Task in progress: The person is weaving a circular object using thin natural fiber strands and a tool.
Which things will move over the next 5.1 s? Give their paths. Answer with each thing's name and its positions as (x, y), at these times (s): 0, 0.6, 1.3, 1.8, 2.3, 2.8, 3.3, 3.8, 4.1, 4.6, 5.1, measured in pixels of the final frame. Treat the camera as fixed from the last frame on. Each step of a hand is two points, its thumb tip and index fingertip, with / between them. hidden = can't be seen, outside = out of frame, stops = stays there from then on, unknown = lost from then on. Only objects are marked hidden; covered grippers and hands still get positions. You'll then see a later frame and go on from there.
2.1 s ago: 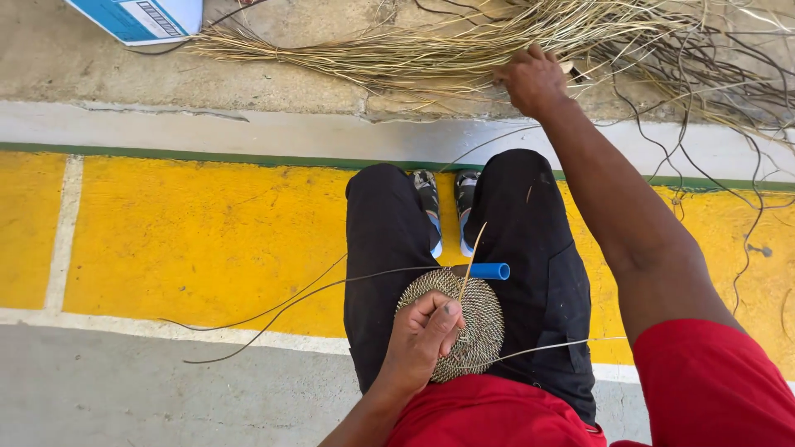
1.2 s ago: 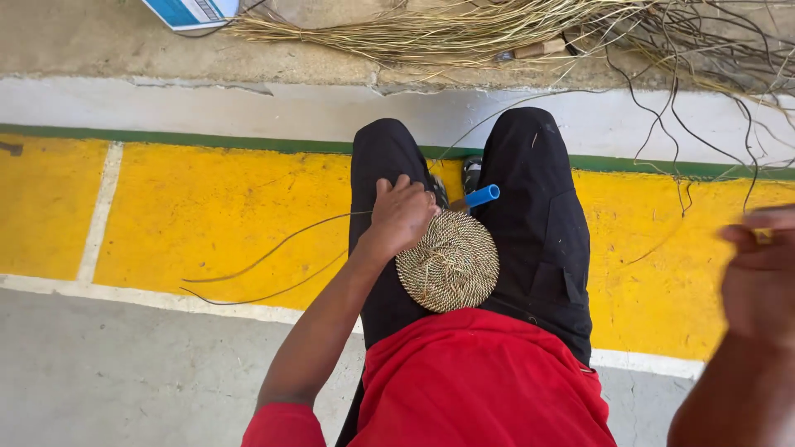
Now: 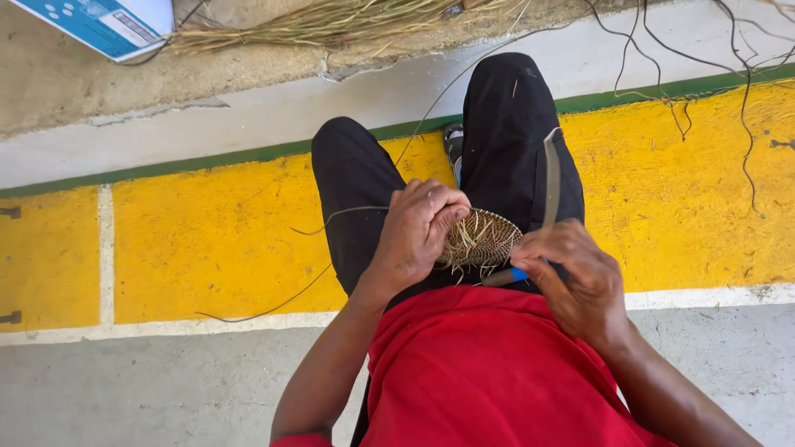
round woven fiber disc: (476, 240) (468, 244) (447, 265) (446, 268) (473, 269) (472, 259) (475, 257) (472, 254) (478, 264) stops
thin pale fiber strand: (550, 186) (581, 217) (534, 347) (545, 366) (554, 267) (599, 356) (628, 366) (581, 357) (575, 357) (552, 358) (532, 370)
left hand: (466, 209)/(464, 207) (464, 217)/(462, 215) (459, 293)/(435, 279) (462, 301)/(435, 289) (463, 257)/(460, 250) (464, 246)/(474, 235) (461, 239)/(476, 229) (464, 233)/(474, 223) (473, 244)/(470, 240) (460, 254)/(473, 246) (470, 246)/(469, 242)
right hand: (513, 270)/(515, 263) (491, 239)/(490, 237) (489, 297)/(488, 279) (482, 297)/(488, 285) (525, 175)/(513, 182) (678, 64)/(658, 68) (538, 184)/(536, 182) (504, 273)/(513, 275) (515, 239)/(513, 237) (527, 176)/(524, 177) (554, 135)/(551, 146)

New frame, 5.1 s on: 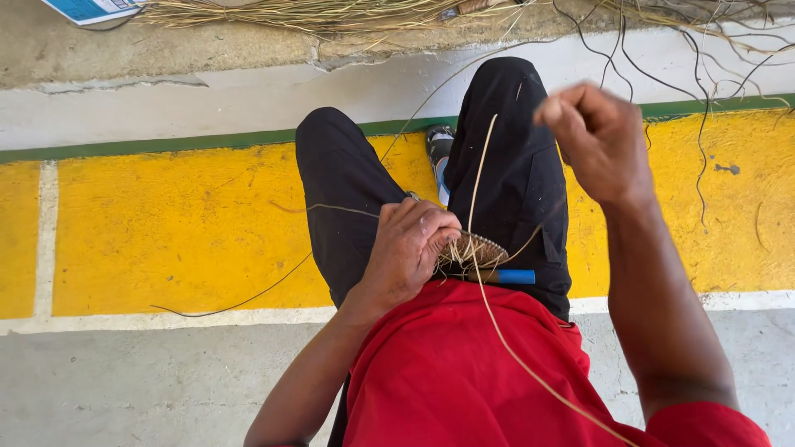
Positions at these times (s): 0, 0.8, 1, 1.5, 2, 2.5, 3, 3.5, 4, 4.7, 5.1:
round woven fiber disc: (467, 250) (454, 234) (452, 237) (452, 227) (454, 229) (458, 231) (463, 227) (463, 223) (462, 228) (456, 227) (451, 234)
thin pale fiber strand: (515, 358) (479, 301) (643, 325) hidden hidden hidden hidden hidden hidden hidden hidden
thin pale fiber strand: hidden hidden hidden hidden (489, 156) (509, 190) (531, 227) (476, 193) (521, 202) (619, 224) (523, 288)
left hand: (457, 234)/(457, 230) (443, 202)/(439, 203) (445, 201)/(440, 202) (447, 201)/(442, 202) (450, 201)/(446, 202) (448, 203)/(447, 205) (449, 198)/(450, 197) (447, 197)/(448, 198) (445, 199)/(447, 197) (448, 202)/(450, 198) (451, 211)/(451, 203)
right hand: (544, 128)/(539, 140) (559, 363)/(593, 365) (624, 173)/(634, 168) outside (534, 98)/(525, 99) (594, 157)/(586, 172) (502, 265)/(502, 260) (519, 222)/(515, 222) (596, 207)/(581, 206) (485, 232)/(491, 224) (474, 224)/(475, 215)

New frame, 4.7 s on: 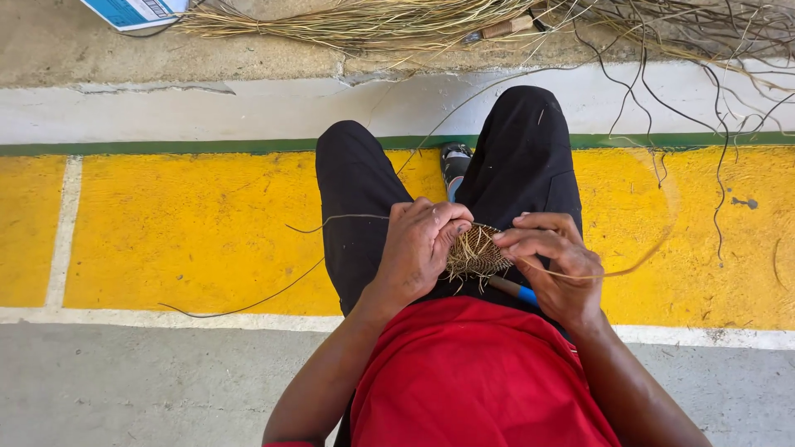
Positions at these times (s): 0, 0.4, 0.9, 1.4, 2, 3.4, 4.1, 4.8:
round woven fiber disc: (475, 250) (469, 257) (489, 253) (498, 261) (499, 272) (489, 261) (491, 266) (489, 256)
thin pale fiber strand: (640, 261) (538, 315) (505, 356) (530, 220) (619, 207) (571, 233) (515, 214) (543, 181)
left hand: (468, 225)/(469, 220) (471, 234)/(471, 227) (477, 241)/(472, 231) (470, 247)/(492, 233) (465, 256)/(498, 252) (481, 238)/(489, 233) (492, 246)/(489, 238) (491, 243)/(496, 219)
right hand: (502, 256)/(510, 250) (492, 247)/(494, 238) (491, 221)/(484, 220) (578, 150)/(576, 144) (756, 133)/(746, 132) (508, 231)/(511, 223) (564, 189)/(555, 193) (512, 241)/(520, 233)

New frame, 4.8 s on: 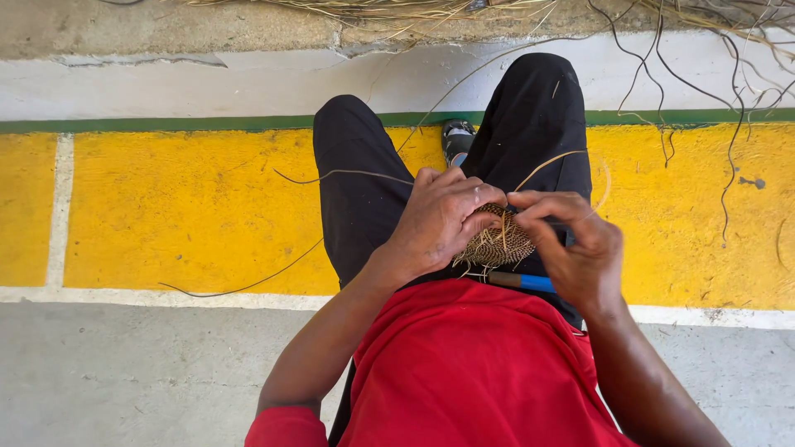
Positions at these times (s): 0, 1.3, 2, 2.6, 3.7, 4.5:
round woven fiber disc: (496, 237) (489, 249) (509, 248) (499, 252) (509, 245) (513, 247)
thin pale fiber strand: (553, 159) (549, 247) (483, 205) (502, 227) (509, 175) (517, 168)
left hand: (498, 224)/(503, 199) (474, 231)/(501, 213) (489, 230)/(487, 223) (494, 239)/(496, 230) (486, 229)/(505, 223) (487, 226)/(505, 225)
right hand: (519, 221)/(527, 213) (507, 260)/(502, 235) (515, 179)/(507, 171) (499, 218)/(499, 215) (523, 143)/(514, 135) (527, 135)/(518, 171)

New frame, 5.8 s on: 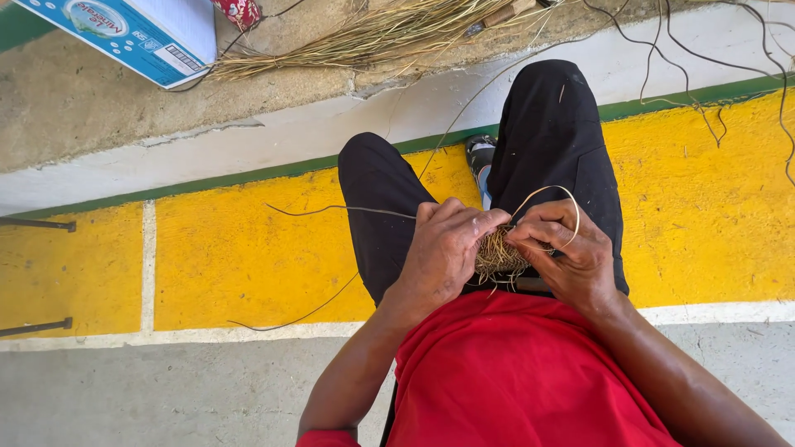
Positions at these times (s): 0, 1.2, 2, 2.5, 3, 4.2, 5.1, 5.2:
round woven fiber disc: (498, 252) (501, 276) (515, 276) (503, 258) (513, 257) (499, 252) stops
thin pale fiber strand: (565, 192) (542, 313) (510, 194) (512, 159) (501, 217) (548, 196) (547, 212) (546, 216)
left hand: (484, 232)/(507, 211) (484, 269)/(490, 262) (491, 267)/(504, 260) (497, 240)/(500, 235) (497, 239)/(496, 235) (480, 232)/(505, 215) stops
right hand: (511, 244)/(512, 235) (503, 262)/(505, 256) (548, 137)/(552, 139) (516, 242)/(517, 235) (495, 197)/(513, 208) (520, 249)/(523, 242) (512, 244)/(517, 232) (510, 244)/(515, 232)

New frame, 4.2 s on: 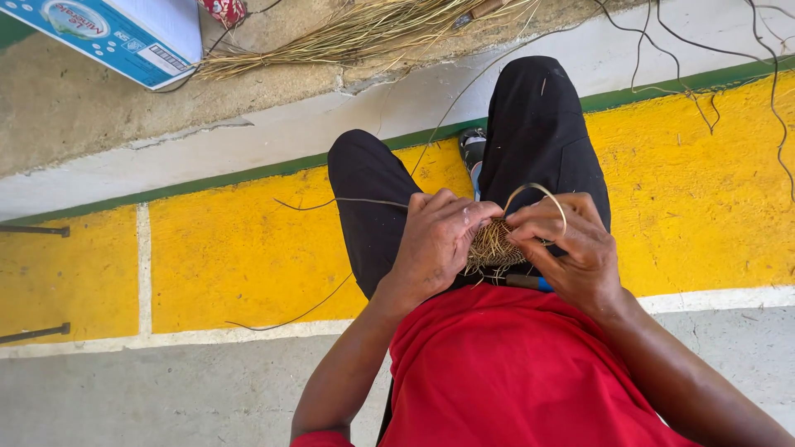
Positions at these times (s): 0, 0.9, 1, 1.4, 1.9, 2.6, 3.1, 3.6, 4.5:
round woven fiber disc: (493, 246) (492, 247) (492, 248) (484, 253) (485, 253) (493, 273) (489, 270) (503, 271) (485, 246)
thin pale fiber strand: (542, 189) (541, 204) (539, 209) (518, 208) (523, 220) (533, 325) (525, 335) (536, 306) (520, 190)
left hand: (474, 226)/(498, 209) (481, 230)/(501, 213) (480, 228)/(501, 210) (484, 236)/(482, 226) (485, 236)/(483, 228) (488, 279)/(485, 268) (492, 281)/(488, 272) (496, 263)/(489, 258) (480, 221)/(476, 216)
right hand: (515, 242)/(517, 235) (506, 238)/(511, 225) (504, 237)/(508, 225) (501, 245)/(504, 234) (497, 246)/(503, 236) (503, 276)/(495, 268) (507, 281)/(509, 273) (510, 265)/(498, 255) (513, 265)/(508, 252)

